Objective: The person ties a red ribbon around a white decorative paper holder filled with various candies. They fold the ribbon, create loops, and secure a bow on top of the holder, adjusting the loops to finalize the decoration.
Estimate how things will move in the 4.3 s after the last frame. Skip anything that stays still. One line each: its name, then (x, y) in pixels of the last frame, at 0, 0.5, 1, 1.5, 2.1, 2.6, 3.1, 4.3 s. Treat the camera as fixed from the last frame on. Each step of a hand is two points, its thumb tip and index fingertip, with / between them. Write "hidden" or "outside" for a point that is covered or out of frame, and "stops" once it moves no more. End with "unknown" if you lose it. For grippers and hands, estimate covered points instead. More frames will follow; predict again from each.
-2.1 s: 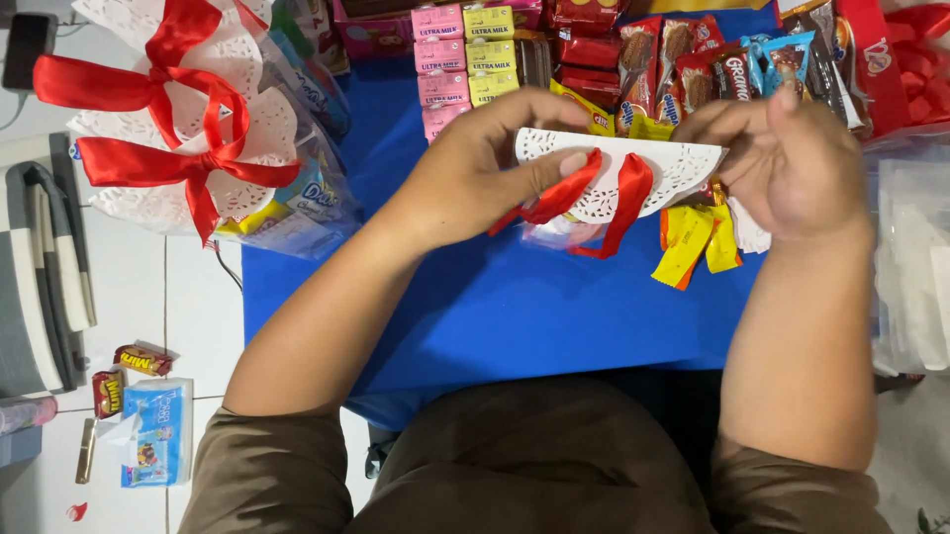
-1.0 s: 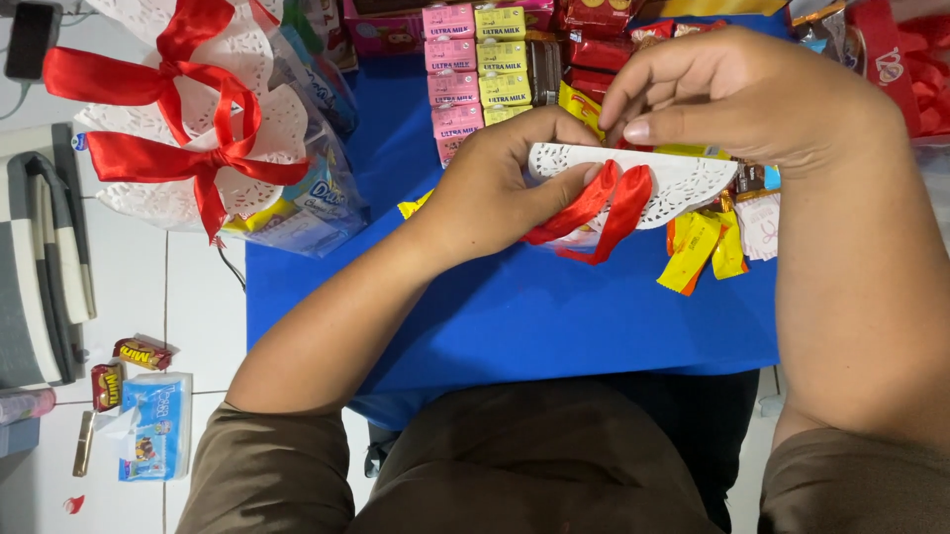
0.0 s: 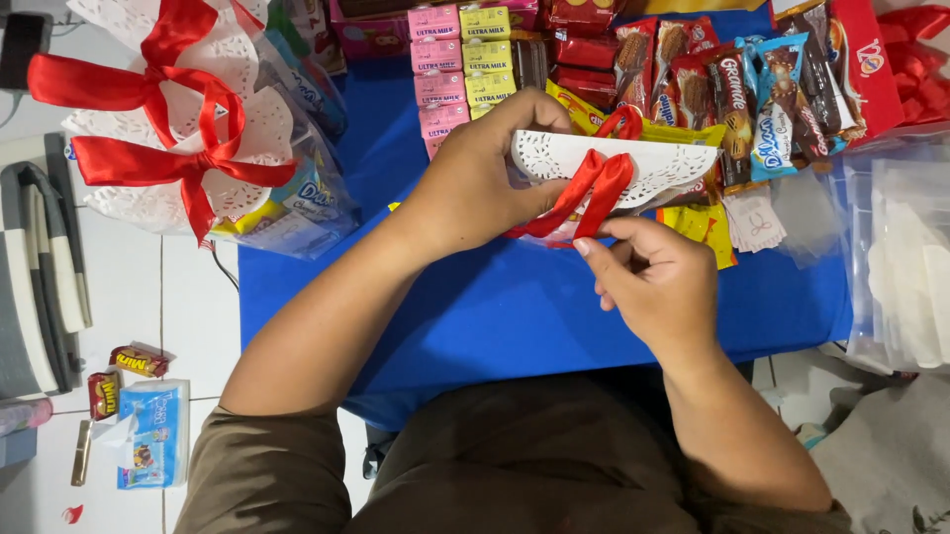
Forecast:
red satin ribbon: (597, 187) (589, 195) (584, 207) (583, 226) (576, 223) (579, 244) (583, 236) (586, 233)
left hand: (571, 185)/(563, 141) (573, 178)/(560, 139) (540, 249)/(508, 218) (567, 286)/(559, 283) (568, 282)/(565, 272) (565, 277)/(574, 274) (573, 284)/(572, 293) (573, 272)/(569, 265)
right hand: (585, 242)/(590, 237) (563, 264)/(586, 273) (582, 278)/(583, 275) (576, 277)/(576, 270) (564, 288)/(572, 282) (564, 314)/(574, 312) (590, 277)/(595, 271) (613, 258)/(597, 256)

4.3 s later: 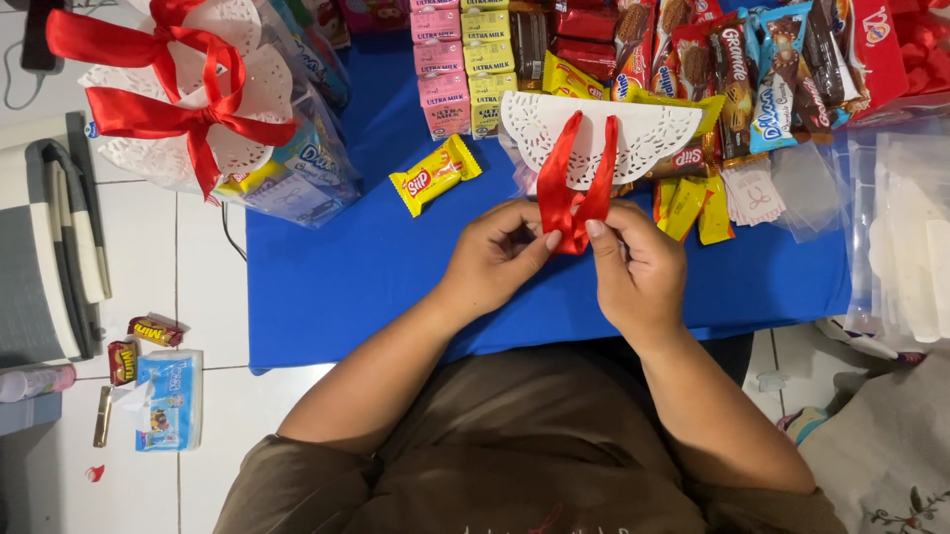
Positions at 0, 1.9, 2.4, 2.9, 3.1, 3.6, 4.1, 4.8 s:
red satin ribbon: (574, 196) (591, 143) (581, 146) (583, 147) (583, 144) (586, 123) stops
left hand: (561, 233)/(558, 228) (550, 223)/(550, 234) (563, 231)/(563, 239) (568, 242)/(562, 254) (564, 246)/(558, 257) (558, 255)/(556, 257) (571, 223)/(563, 238) (558, 227)/(548, 246)
right hand: (600, 220)/(586, 219) outside (647, 57)/(615, 10) (613, 103)/(573, 78) (608, 93)/(573, 81) (645, 48)/outside (632, 83)/(604, 69) (629, 67)/(608, 46)

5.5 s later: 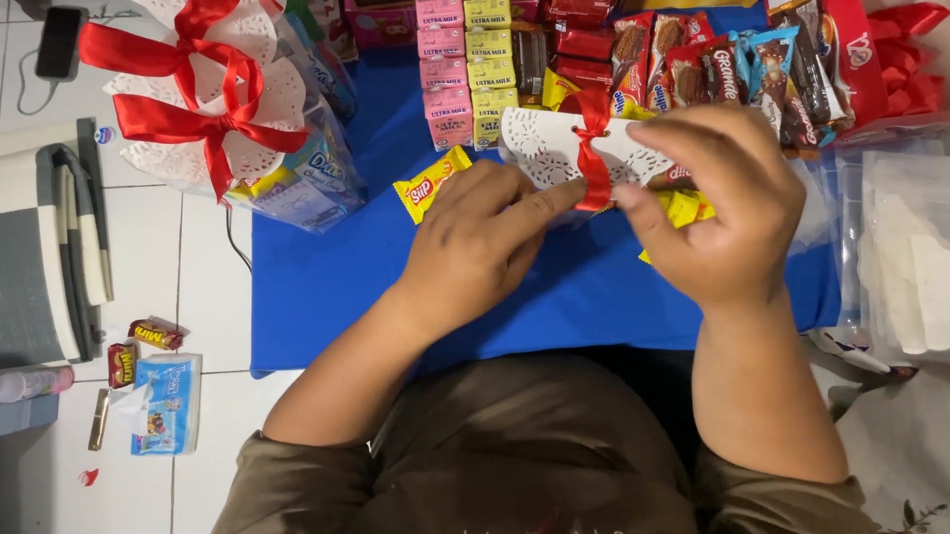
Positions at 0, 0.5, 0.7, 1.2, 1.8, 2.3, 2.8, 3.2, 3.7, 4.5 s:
red satin ribbon: (592, 148) (611, 150) (609, 154) (612, 144) (585, 148) (584, 154) (585, 151) (586, 151) (587, 142) (591, 162)
left hand: (549, 207)/(579, 186) (594, 162)/(618, 145) (610, 153)/(609, 125) (603, 136)/(600, 132) (609, 223)/(613, 210) (592, 170)/(607, 186) (600, 166)/(618, 169) (603, 166)/(616, 175) (594, 162)/(615, 169) (596, 162)/(624, 170)
right hand: (622, 180)/(639, 122) (626, 162)/(634, 157) (624, 163)/(646, 152) (657, 148)/(662, 124) (632, 148)/(641, 133) (635, 156)/(638, 135) (677, 126)/(668, 104) (613, 111)/(572, 103) (619, 147)/(623, 114) (592, 310)/(570, 307)

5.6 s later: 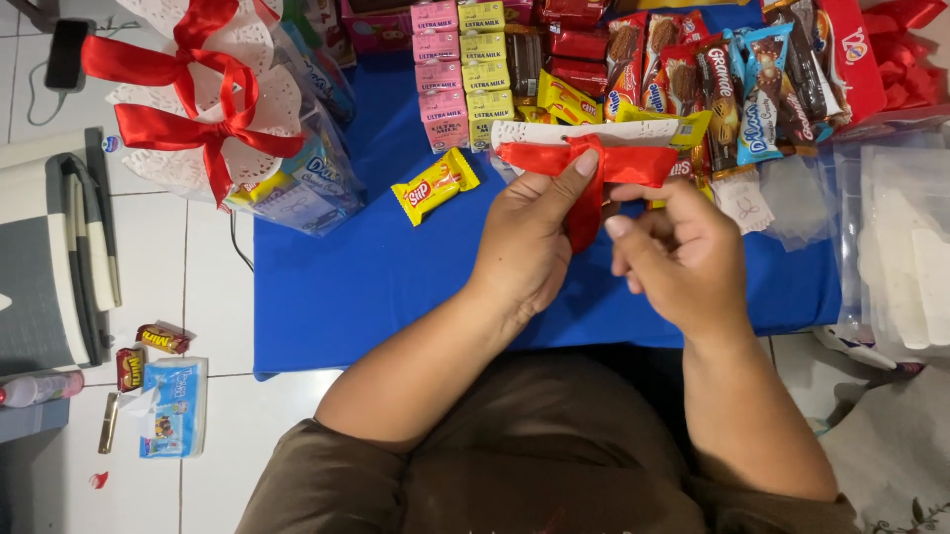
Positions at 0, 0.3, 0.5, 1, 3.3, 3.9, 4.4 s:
red satin ribbon: (586, 163) (588, 161) (588, 163) (590, 163) (610, 161) (605, 157) (596, 160)
right hand: (618, 217)/(625, 200) (609, 210)/(605, 198) (661, 193)/(644, 210) (670, 147)/(630, 125) unknown

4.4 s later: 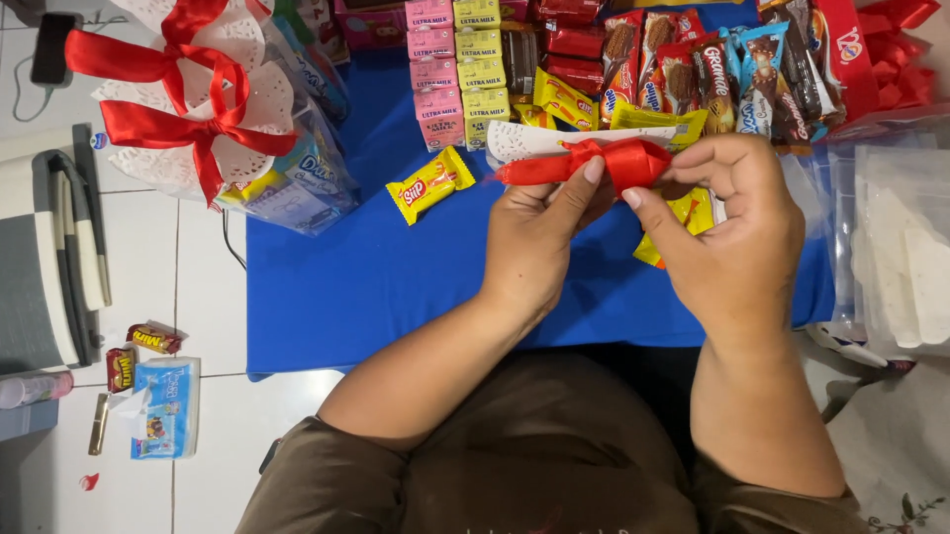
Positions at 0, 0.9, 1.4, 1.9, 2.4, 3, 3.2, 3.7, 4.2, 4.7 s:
left hand: (594, 170)/(605, 151) (594, 170)/(607, 153) (591, 170)/(603, 155) (590, 169)/(605, 151) (581, 199)/(588, 179) (581, 174)/(584, 155) (592, 165)/(593, 165) (576, 159)/(583, 160) (564, 173)/(582, 146) (552, 179)/(580, 148)
right hand: (631, 190)/(688, 162) (642, 183)/(644, 166) (623, 182)/(624, 167) (622, 142)/(637, 163) (629, 139)/(633, 136) (620, 145)/(628, 138) (617, 147)/(627, 140) (619, 148)/(608, 144) (604, 150)/(604, 128) (602, 139)/(598, 116)

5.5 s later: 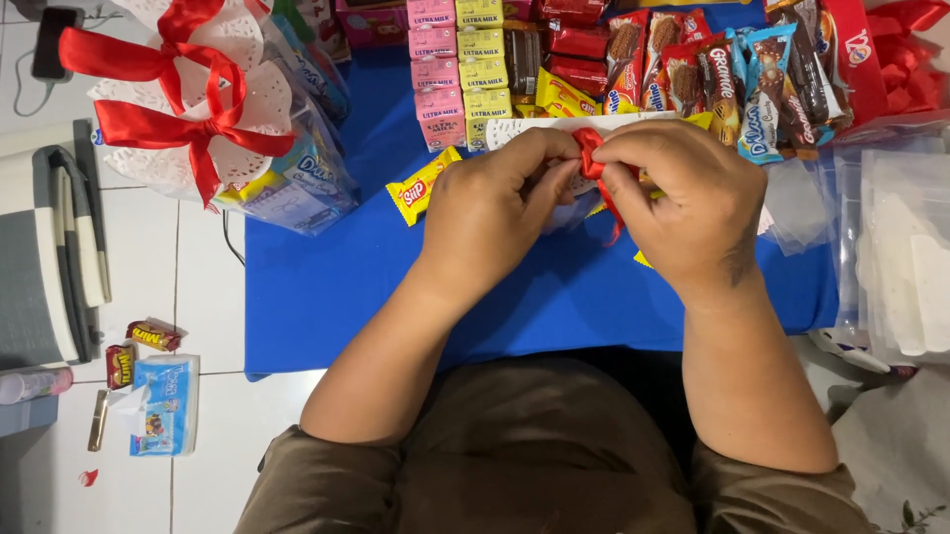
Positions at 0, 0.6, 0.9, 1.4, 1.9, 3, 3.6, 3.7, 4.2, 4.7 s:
red satin ribbon: (591, 154) (591, 155) (590, 154) (597, 154) (597, 146) (602, 138) (615, 135) (617, 135) (616, 140) (599, 146)
left hand: (571, 167)/(573, 154) (572, 175)/(574, 175) (577, 166)/(577, 172) (555, 153)/(550, 160) (546, 160)/(532, 149) (582, 143)/(565, 102) (597, 134)/(593, 129) (597, 133)/(591, 129) (596, 135)/(591, 134) (540, 154)/(537, 106)
right hand: (607, 145)/(601, 153) (611, 149)/(601, 158) (609, 151)/(600, 158) (643, 147)/(649, 137) (651, 129)/(673, 121) (691, 70)/(666, 91) (625, 129)/(627, 137) (631, 129)/(629, 139) (642, 136)/(648, 151) (647, 150)/(659, 138)

